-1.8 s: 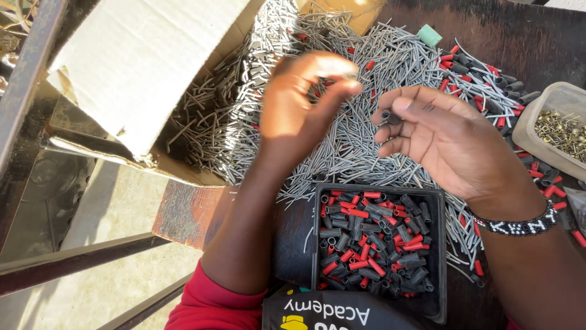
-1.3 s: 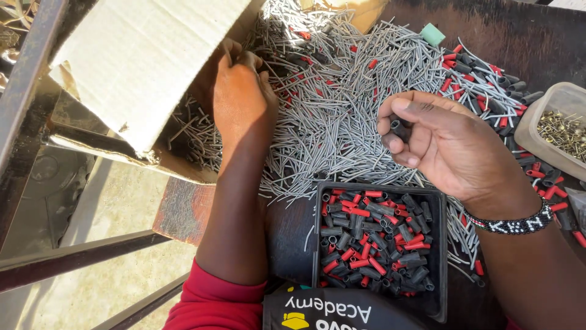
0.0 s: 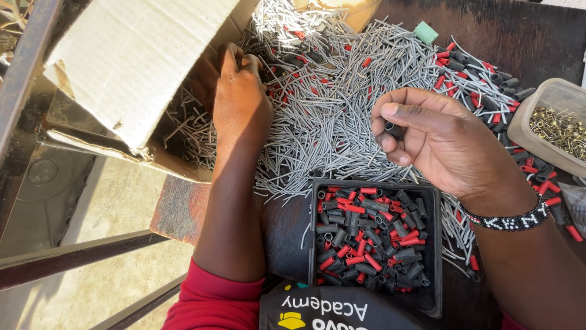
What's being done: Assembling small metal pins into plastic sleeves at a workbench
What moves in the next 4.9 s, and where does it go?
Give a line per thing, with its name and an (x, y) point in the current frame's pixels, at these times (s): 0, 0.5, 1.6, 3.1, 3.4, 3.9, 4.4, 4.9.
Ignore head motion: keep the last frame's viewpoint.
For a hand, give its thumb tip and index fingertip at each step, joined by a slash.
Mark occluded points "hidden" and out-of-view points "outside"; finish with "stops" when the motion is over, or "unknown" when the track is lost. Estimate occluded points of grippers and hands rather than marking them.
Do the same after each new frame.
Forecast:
left hand: (249, 88)/(253, 63) (261, 91)/(268, 81) (239, 94)/(242, 77) (222, 93)/(224, 90) (229, 107)/(226, 88) (254, 97)/(252, 85) (362, 122)/(378, 99) (320, 91)/(333, 82)
right hand: (387, 111)/(380, 115) (390, 109)/(380, 114) (380, 112)/(368, 120) (386, 106)/(382, 109) (387, 105)/(384, 114) (384, 107)/(378, 112) (397, 97)/(378, 101) (397, 87)/(387, 103)

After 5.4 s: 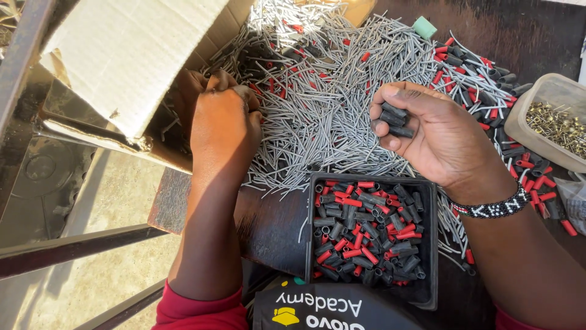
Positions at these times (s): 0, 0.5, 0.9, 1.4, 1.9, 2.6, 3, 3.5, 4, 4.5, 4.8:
bunch of black plastic sleeves: (395, 120) (381, 140) (394, 133) (393, 133) (396, 133) (400, 129) (400, 125) (369, 165) hidden hidden hidden
black plastic sleeve: hidden hidden hidden hidden hidden (292, 32) (411, 107) hidden hidden hidden hidden
left hand: (256, 116)/(257, 114) (366, 111)/(354, 105) (259, 56)/(255, 45) (267, 56)/(263, 44) (252, 57)/(265, 48) (269, 56)/(290, 23) (407, 112)/(415, 97) (333, 70)/(328, 73) (320, 74)/(312, 74) (324, 85)/(312, 83) (343, 90)/(335, 82)
right hand: (390, 94)/(379, 106) (368, 111)/(353, 114) (376, 106)/(368, 112) (373, 107)/(368, 112) (379, 104)/(368, 107) (383, 103)/(373, 102) (423, 62)/(378, 90) (362, 136)/(341, 157) (359, 186)/(338, 196) (377, 193)/(369, 184) (365, 230)/(362, 222)

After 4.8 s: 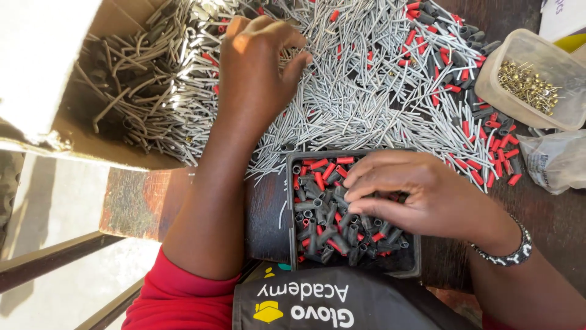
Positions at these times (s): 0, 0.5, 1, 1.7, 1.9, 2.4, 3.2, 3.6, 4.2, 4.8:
red plastic sleeve: hidden hidden hidden hidden hidden hidden (399, 55) (392, 79) (386, 93) (400, 79)
left hand: (312, 55)/(302, 46) (334, 80)/(334, 55) (324, 69)/(327, 52) (372, 114)/(374, 90) (359, 112)/(352, 101) (332, 80)/(331, 82) (315, 67)/(317, 65) (310, 56)/(309, 54) (315, 66)/(315, 58) (317, 67)/(317, 58)
right hand: (351, 211)/(347, 203) (419, 69)/(406, 61) (393, 69)/(396, 72) (404, 82)/(397, 79) (417, 63)/(420, 62) (371, 54)/(368, 52) (406, 53)/(418, 48) (358, 90)/(355, 90) (352, 101)/(346, 97) (344, 115)/(343, 120)

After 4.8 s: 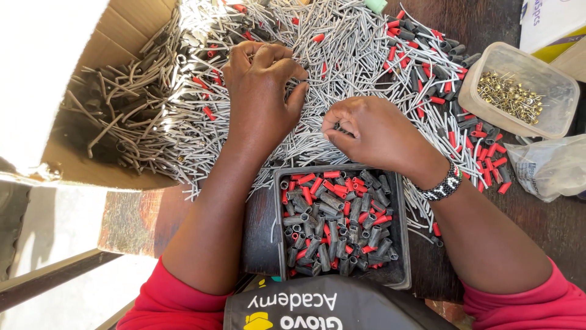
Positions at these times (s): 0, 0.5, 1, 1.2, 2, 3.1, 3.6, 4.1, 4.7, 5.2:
red plastic sleeve: (382, 97) (393, 83) (453, 66) outside hidden (401, 86) outside outside (445, 76) outside
left hand: (303, 87)/(303, 79) (343, 98)/(334, 91) (346, 101)/(336, 96) (325, 92)/(321, 83) (304, 86)/(301, 81) (355, 96)/(347, 96) (358, 103)/(354, 95) (360, 107)/(355, 102) (347, 78)/(350, 78) (326, 79)/(334, 62)
right hand: (331, 132)/(331, 137) (353, 82)/(355, 92) (409, 67)/(406, 71) (529, 35)/(534, 41) (385, 86)/(379, 80) (357, 84)/(361, 96) outside outside (391, 70)/(381, 72) outside

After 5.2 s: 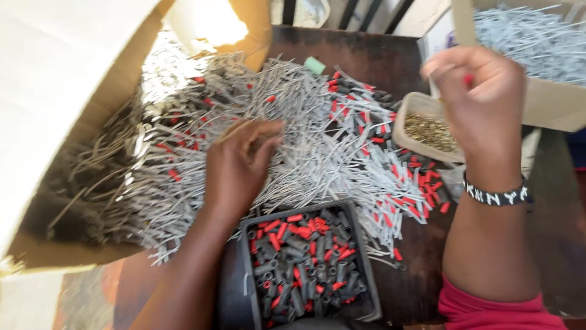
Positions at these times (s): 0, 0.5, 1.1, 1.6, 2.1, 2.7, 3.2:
left hand: (276, 139)/(279, 125) (268, 144)/(265, 127) (272, 149)/(271, 142) (278, 147)/(277, 141) (280, 148)/(276, 136) (270, 156)/(265, 140) (271, 158)/(269, 145)
right hand: (438, 67)/(426, 66) (531, 62)/(526, 65) (318, 144)/(315, 140) (315, 147)/(312, 146) (302, 148)/(311, 143) (323, 148)/(334, 145) (338, 134)/(337, 132)

